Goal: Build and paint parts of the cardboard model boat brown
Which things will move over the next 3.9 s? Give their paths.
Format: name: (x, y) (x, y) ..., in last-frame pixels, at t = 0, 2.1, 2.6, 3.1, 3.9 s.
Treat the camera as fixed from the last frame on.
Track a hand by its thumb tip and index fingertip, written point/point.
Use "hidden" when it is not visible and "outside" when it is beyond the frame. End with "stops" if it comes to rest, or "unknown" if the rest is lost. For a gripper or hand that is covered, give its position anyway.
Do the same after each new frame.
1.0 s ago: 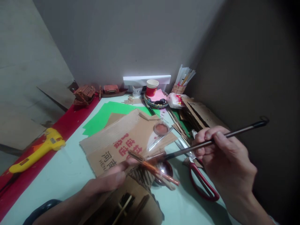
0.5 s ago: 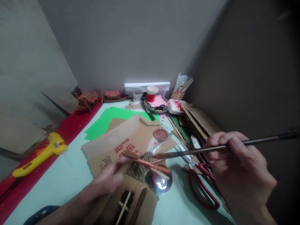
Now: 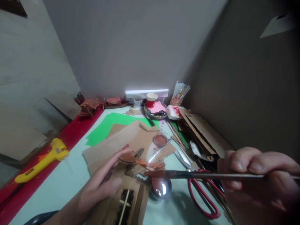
long dark-handled paintbrush: (225, 176) hidden (234, 178) (235, 176) (237, 173)
cardboard model boat: (128, 195) (118, 183) (123, 192) (124, 192) (125, 195)
left hand: (122, 173)/(131, 150) (115, 159)/(118, 136) (120, 172)/(124, 143) (121, 170)/(123, 142) (122, 175)/(125, 145)

